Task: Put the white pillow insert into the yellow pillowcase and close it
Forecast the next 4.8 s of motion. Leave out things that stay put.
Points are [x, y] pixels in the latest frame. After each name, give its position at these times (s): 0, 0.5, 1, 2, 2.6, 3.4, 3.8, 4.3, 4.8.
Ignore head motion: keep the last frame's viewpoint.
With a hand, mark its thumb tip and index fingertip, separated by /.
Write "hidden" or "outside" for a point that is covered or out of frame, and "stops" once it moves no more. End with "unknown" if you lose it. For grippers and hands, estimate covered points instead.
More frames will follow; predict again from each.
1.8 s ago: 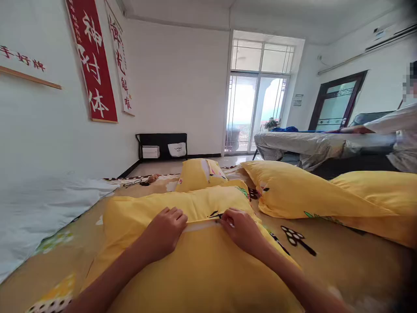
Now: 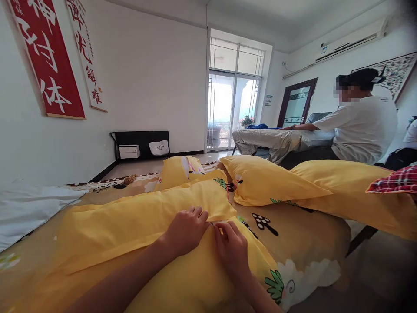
left hand: [207, 221]/[202, 223] [201, 221]/[200, 227] [204, 217]/[199, 226] [214, 218]/[210, 222] [214, 218]/[211, 223] [212, 218]/[209, 223] [180, 224]/[181, 212] [54, 272]/[63, 257] [149, 190]/[148, 182]
right hand: [217, 226]/[214, 229] [219, 225]/[217, 229] [225, 219]/[225, 225] [232, 219]/[232, 226] [234, 219]/[234, 225] [233, 218]/[233, 224] [205, 218]/[201, 207] [231, 220]/[226, 227] [177, 190]/[179, 186]

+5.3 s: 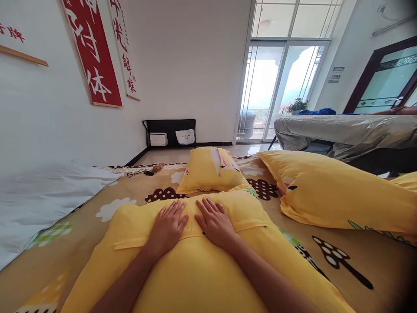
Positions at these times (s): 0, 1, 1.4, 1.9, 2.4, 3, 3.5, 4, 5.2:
yellow pillow with rabbit print: [194, 256] [194, 256] [194, 256] [194, 256] [194, 256] [194, 256] [194, 256] [194, 256] [199, 216]
left hand: [187, 215]/[185, 203] [192, 231]/[186, 205] [190, 233]/[187, 206] [177, 234]/[178, 207] [117, 248]/[121, 227] [111, 255]/[111, 242] [108, 249]/[115, 227] [178, 233]/[183, 216] [96, 190]/[98, 188]
right hand: [196, 214]/[197, 201] [197, 216]/[198, 203] [197, 235]/[195, 208] [215, 229]/[208, 206] [253, 225]/[248, 207] [261, 228]/[258, 213] [263, 223]/[254, 210] [211, 224]/[205, 210] [310, 189]/[302, 188]

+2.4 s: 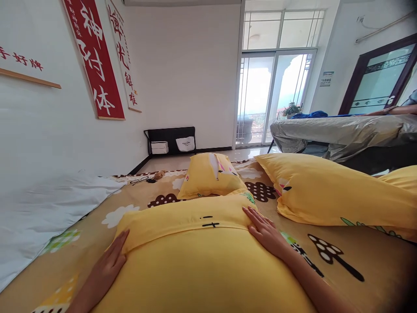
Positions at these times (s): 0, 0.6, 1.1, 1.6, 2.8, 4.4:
yellow pillow with rabbit print: [194, 256] [194, 256] [194, 256] [194, 256] [194, 214] [185, 239]
left hand: [123, 251]/[126, 231] [118, 257]/[117, 246] [115, 251]/[121, 231] [179, 235]/[183, 219] [106, 195]/[107, 195] [61, 158]/[53, 167]
right hand: [250, 225]/[244, 209] [257, 228]/[254, 214] [258, 223]/[251, 211] [209, 225]/[203, 212] [292, 188]/[288, 187] [292, 142]/[299, 144]

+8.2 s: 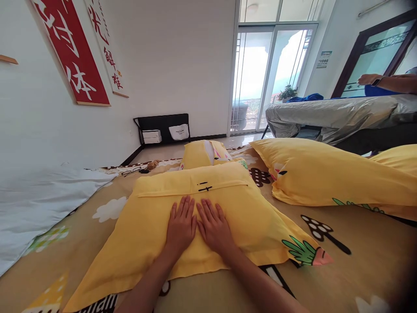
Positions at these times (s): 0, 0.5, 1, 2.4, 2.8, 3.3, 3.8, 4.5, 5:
yellow pillow with rabbit print: [194, 217] [194, 217] [194, 217] [194, 217] [194, 217] [194, 217] [194, 217] [193, 147] [193, 201]
left hand: [194, 217]/[195, 201] [131, 267]/[124, 243] [92, 288]/[100, 270] [202, 251]/[198, 223] [145, 258]/[129, 233] [98, 290]/[98, 268] unknown
right hand: [200, 221]/[197, 205] [257, 240]/[268, 219] [299, 262]/[289, 248] [260, 234]/[268, 213] [270, 241]/[279, 221] [283, 249]/[284, 228] [271, 192]/[266, 201] [281, 158]/[278, 162] [282, 203]/[270, 201]

